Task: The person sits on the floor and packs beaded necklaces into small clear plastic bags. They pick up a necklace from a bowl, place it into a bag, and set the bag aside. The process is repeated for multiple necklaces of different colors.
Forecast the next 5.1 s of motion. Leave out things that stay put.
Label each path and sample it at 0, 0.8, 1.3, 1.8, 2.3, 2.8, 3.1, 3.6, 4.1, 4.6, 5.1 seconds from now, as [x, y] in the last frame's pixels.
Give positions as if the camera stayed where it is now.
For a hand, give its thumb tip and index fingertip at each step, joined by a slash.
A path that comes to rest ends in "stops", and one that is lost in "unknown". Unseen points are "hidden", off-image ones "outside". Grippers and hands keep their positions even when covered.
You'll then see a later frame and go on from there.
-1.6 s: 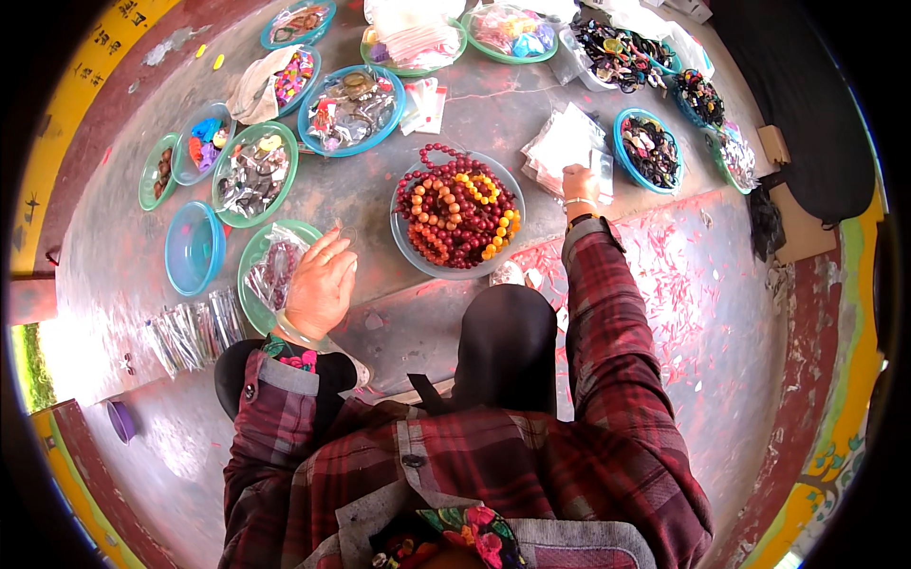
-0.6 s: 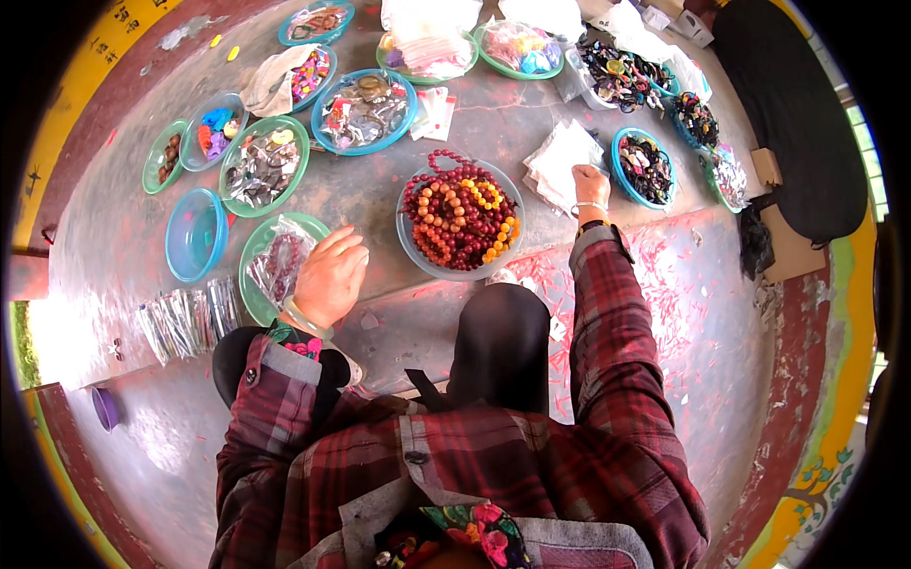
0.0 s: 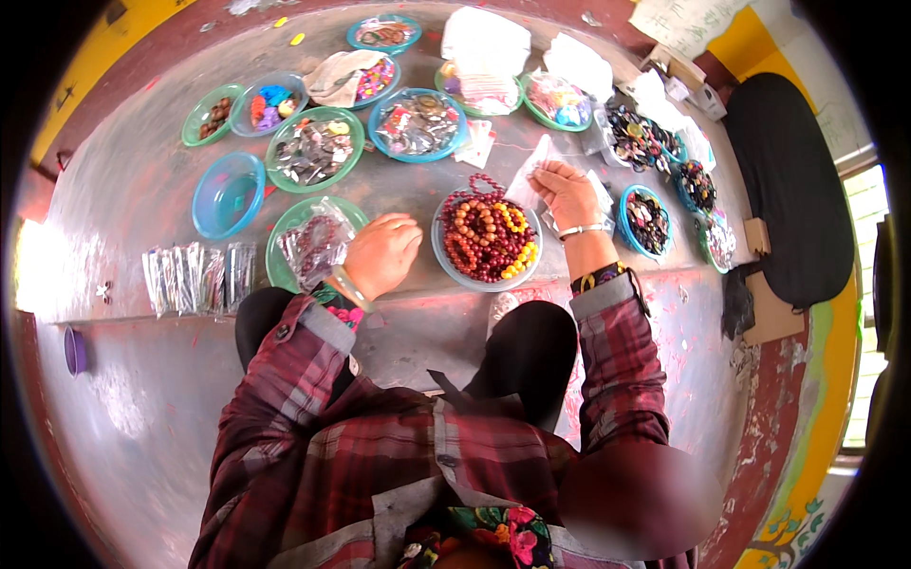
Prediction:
clear plastic zip bag: [538, 174] [450, 203] [420, 204] [427, 200] [426, 212] [432, 218] [411, 218] [406, 221] [413, 226] [425, 237] [420, 244]
orange-red bead bracelet: [460, 253] [460, 253] [460, 253] [460, 253] [460, 253] [460, 253] [460, 253] [457, 246] [471, 221] [451, 211] [417, 247]
left hand: [418, 241]/[418, 233] [413, 213]/[421, 215] [418, 220]/[411, 202] [400, 219]/[415, 192] [404, 224]/[412, 212] [404, 217]/[400, 220] [384, 208]/[376, 214] [379, 211]/[372, 218] [388, 216]/[378, 221] [398, 227]/[394, 230] [412, 229]/[405, 231]
right hand: [540, 171]/[540, 165] [432, 217]/[428, 221] [437, 211]/[445, 212] [463, 202]/[469, 201] [462, 210]/[460, 205] [469, 200]/[469, 196] [490, 207]/[490, 206] [466, 241]/[471, 235] [482, 216]/[486, 212] [476, 200]/[472, 187] [425, 238]/[429, 237]

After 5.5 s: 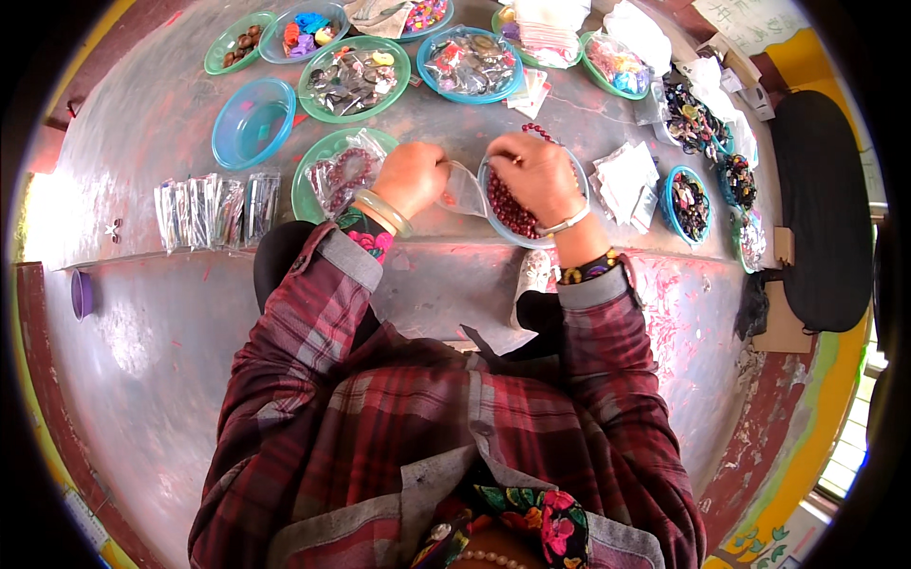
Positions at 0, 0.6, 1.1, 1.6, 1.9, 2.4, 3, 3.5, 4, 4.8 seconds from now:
clear plastic zip bag: [461, 191] [465, 182] [463, 182] [468, 196] [478, 198] [471, 197] [460, 177] [462, 156] [464, 147] [458, 147]
orange-red bead bracelet: [447, 196] hidden hidden hidden hidden hidden [450, 200] [451, 197] [469, 204] [459, 182]
yellow bead bracelet: [563, 225] [563, 225] [569, 224] [559, 194] [494, 195] [465, 204] [459, 205] [454, 185] [451, 159] [451, 148]
left hand: [448, 165]/[442, 166] [439, 161]/[428, 164] [441, 162]/[430, 165] [454, 176]/[444, 179] [462, 182]/[447, 184] [469, 180]/[454, 183] [450, 138]/[464, 145] [424, 110]/[439, 113] [417, 110]/[455, 111] [438, 143]/[461, 130]
right hand: [498, 158]/[496, 153] [587, 202]/[586, 196] [582, 213]/[585, 204] [585, 176]/[583, 165] [537, 170]/[531, 153] [488, 183]/[487, 176] [490, 167]/[489, 143] [497, 191]/[455, 173] [505, 145]/[480, 141] [500, 132]/[489, 131]

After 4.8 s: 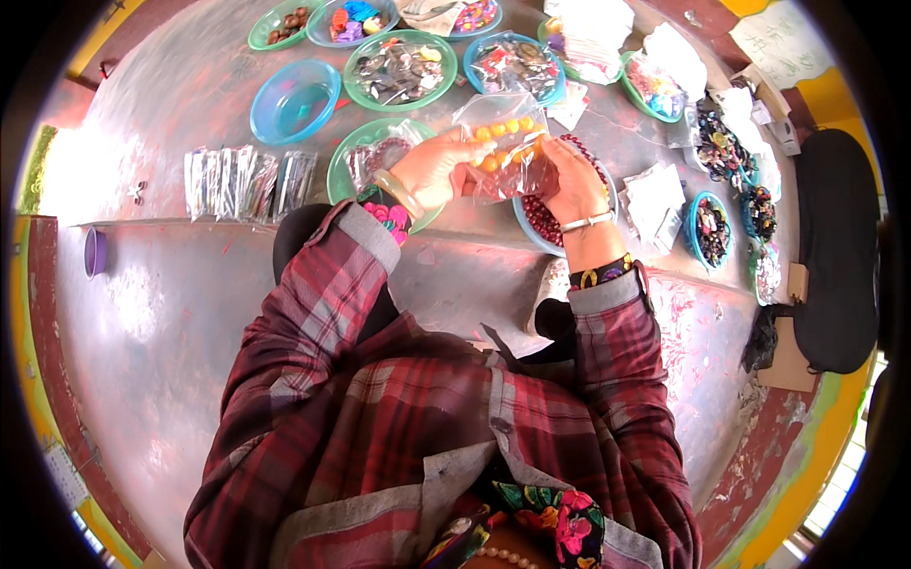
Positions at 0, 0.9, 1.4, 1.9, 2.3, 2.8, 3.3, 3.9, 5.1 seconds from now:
clear plastic zip bag: [504, 147] [396, 156] stops
orange-red bead bracelet: [501, 181] [412, 171] [411, 172] hidden hidden hidden [414, 170] stops
yellow bead bracelet: [507, 144] [400, 153] [396, 152] [410, 147] [405, 149] stops
left hand: [486, 140]/[508, 131] [384, 155]/[398, 146] [368, 162]/[362, 156] [421, 171]/[403, 145] [446, 112]/[439, 89] [496, 161]/[495, 158] [513, 193]/[510, 187] [509, 201]/[507, 194] [506, 204]/[505, 198]
right hand: [543, 137]/[533, 136] [467, 134]/[459, 138] [536, 122]/[517, 119] [586, 140]/[567, 138] [676, 162]/[664, 157] [658, 237]/[655, 239] [638, 209]/[645, 208] [639, 206]/[640, 207] [651, 193]/[651, 193]

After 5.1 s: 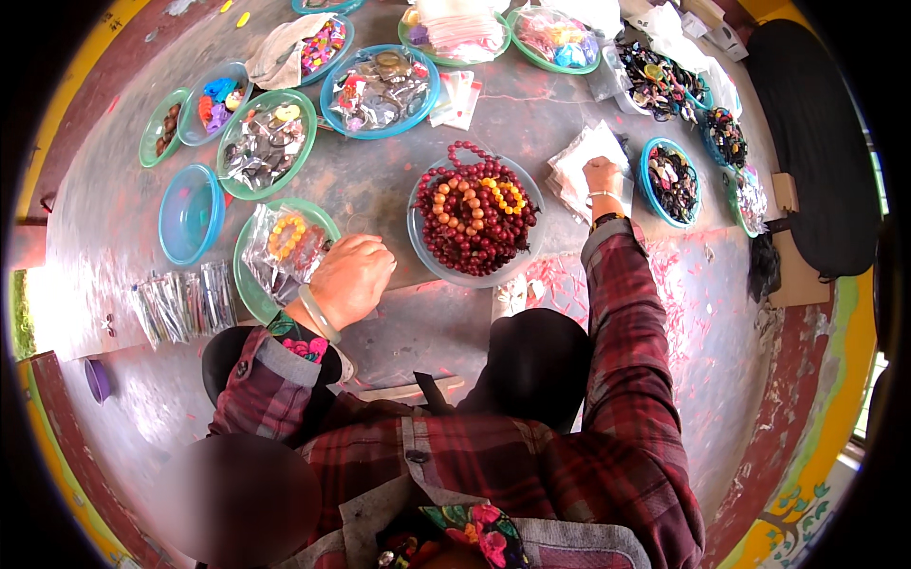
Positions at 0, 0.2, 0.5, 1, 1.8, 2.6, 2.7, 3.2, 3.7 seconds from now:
clear plastic zip bag: [595, 156] [596, 154] [591, 164] [507, 161] [408, 246] [412, 241] [410, 243] [401, 235] [404, 237]
left hand: [389, 270]/[388, 262] [391, 269]/[387, 262] [386, 271]/[385, 265] [378, 245]/[375, 234] [372, 239]/[393, 237] [382, 242]/[398, 236] [378, 240]/[397, 236] [375, 234]/[388, 237] [370, 237]/[382, 243]
right hand: [588, 161]/[589, 160] [589, 159]/[592, 158] [599, 146]/[595, 146] [516, 129]/[511, 134] [390, 231]/[385, 224] [402, 224]/[394, 221] [401, 225]/[394, 220] [390, 243]/[396, 227] [405, 224]/[399, 230]

